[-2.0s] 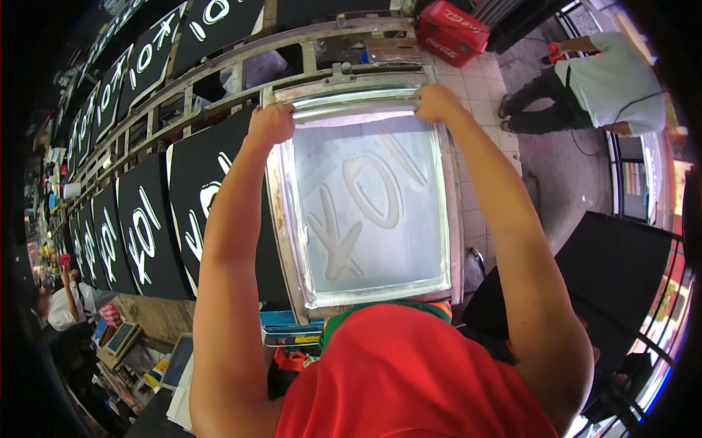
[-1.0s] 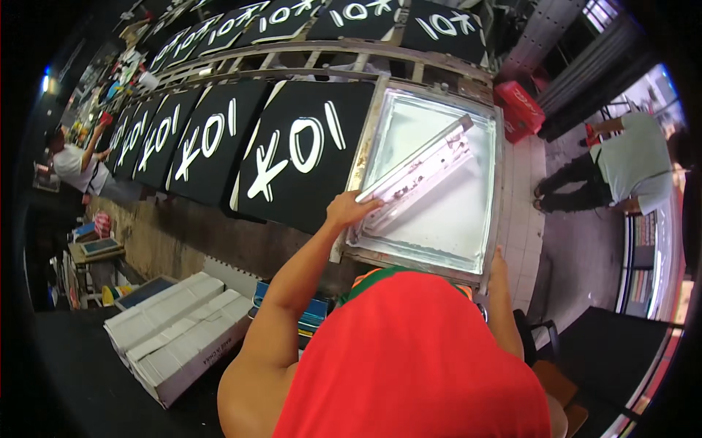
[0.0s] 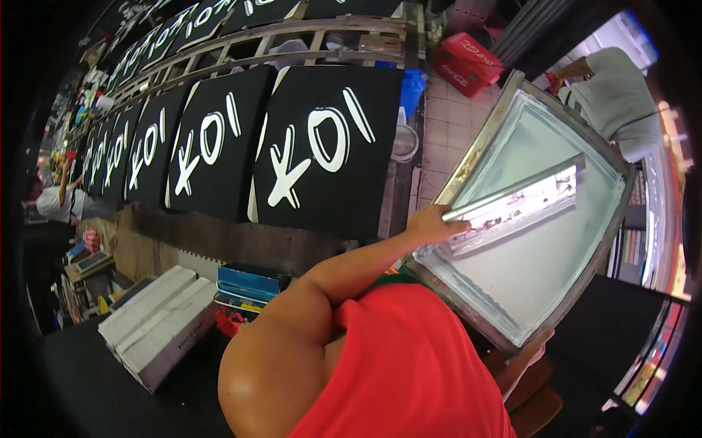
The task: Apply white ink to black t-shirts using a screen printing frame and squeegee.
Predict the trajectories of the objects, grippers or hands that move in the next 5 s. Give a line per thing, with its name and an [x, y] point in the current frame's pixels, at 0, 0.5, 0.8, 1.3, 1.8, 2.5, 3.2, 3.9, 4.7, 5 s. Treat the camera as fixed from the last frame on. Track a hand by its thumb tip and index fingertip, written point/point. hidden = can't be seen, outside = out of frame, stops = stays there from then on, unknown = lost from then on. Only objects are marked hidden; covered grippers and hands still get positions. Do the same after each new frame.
screen printing frame: [524, 214] [552, 125] [529, 55] outside outside outside outside [424, 8] outside outside
metal squeegee: [513, 206] [535, 118] [499, 42] outside outside outside outside [452, 6] outside [441, 23]
left hand: [467, 226]/[446, 209] [499, 144]/[479, 144] [475, 66]/[464, 72] outside outside outside outside/[466, 0] outside/[471, 3] outside/[482, 2] [490, 33]/[485, 37]
right hand: [553, 327]/[540, 330] [602, 229]/[594, 232] [594, 136]/[583, 150] outside outside outside outside outside outside [387, 17]/[388, 22]

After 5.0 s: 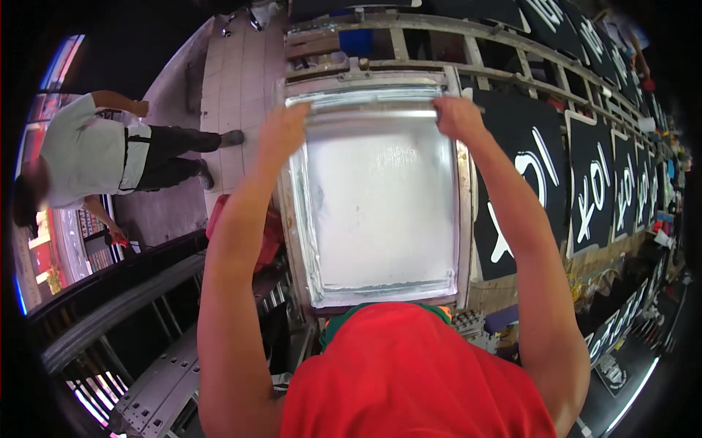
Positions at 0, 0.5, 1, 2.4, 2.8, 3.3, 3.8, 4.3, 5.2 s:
metal squeegee: [371, 114] [387, 273] [369, 111] [383, 281] [373, 125] [381, 224] [377, 160] [383, 266] [379, 230]
left hand: [298, 120]/[307, 106] [324, 280]/[327, 261] [302, 115]/[308, 100] [318, 286]/[321, 275] [298, 133]/[304, 117] [308, 230]/[313, 218] [302, 165]/[308, 149] [315, 275]/[319, 261] [307, 239]/[311, 224]
right hand: [441, 110]/[437, 107] [453, 270]/[446, 258] [439, 106]/[432, 98] [449, 281]/[441, 267] [446, 126]/[439, 115] [454, 226]/[447, 215] [450, 154]/[448, 149] [453, 263]/[450, 256] [452, 231]/[446, 222]

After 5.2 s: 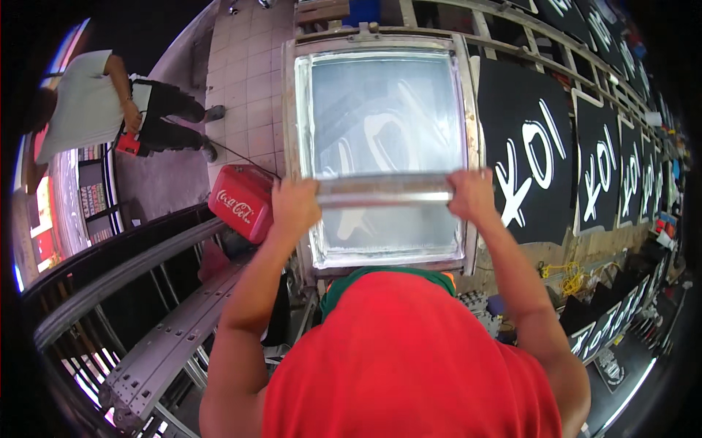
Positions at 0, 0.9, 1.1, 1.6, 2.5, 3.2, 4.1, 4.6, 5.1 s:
screen printing frame: [382, 155] [382, 155] [382, 155] [382, 155] [382, 155] [382, 155] [411, 156] [506, 156] [515, 159]
metal squeegee: [384, 191] [387, 239] [380, 191] [376, 56] [374, 58] [385, 210] [377, 152] [510, 154] [521, 157]
left hand: [310, 199]/[314, 184] [346, 237]/[321, 226] [336, 181]/[309, 171] [319, 65]/[306, 49] [307, 66]/[307, 47] [316, 216]/[320, 201] [349, 217]/[337, 209] [489, 207]/[464, 203] [503, 201]/[475, 197]
right hand: [458, 194]/[451, 185] [428, 231]/[447, 215] [433, 177]/[452, 168] [426, 63]/[436, 47] [434, 63]/[436, 51] [454, 208]/[450, 203] [506, 219]/[492, 227] [570, 207]/[554, 220] [573, 208]/[564, 213]

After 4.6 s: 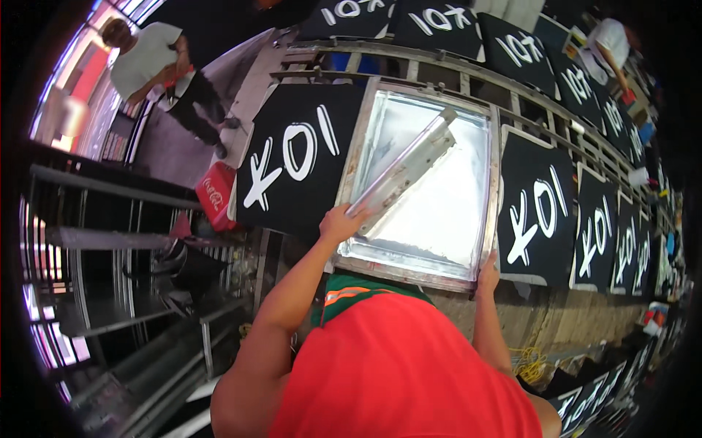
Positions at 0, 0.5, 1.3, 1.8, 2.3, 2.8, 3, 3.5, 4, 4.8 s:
metal squeegee: [404, 170] [411, 170] [436, 136] [423, 208] [433, 128] [415, 255] [421, 224] [430, 138] [420, 225] [423, 210]
left hand: [370, 211]/[355, 209] [383, 206]/[364, 204] [382, 127]/[395, 113] [366, 203]/[373, 188] [382, 115]/[390, 107] [357, 248]/[362, 236] [359, 218]/[367, 205] [377, 127]/[383, 120] [358, 215]/[366, 204] [365, 199]/[372, 189]
right hand: [494, 247]/[481, 266] [499, 249]/[493, 259] [483, 152]/[480, 147] [478, 231]/[472, 214] [482, 141]/[478, 133] [469, 271]/[464, 257] [475, 245]/[471, 231] [480, 154]/[476, 148] [473, 246]/[471, 233] [476, 228]/[473, 218]

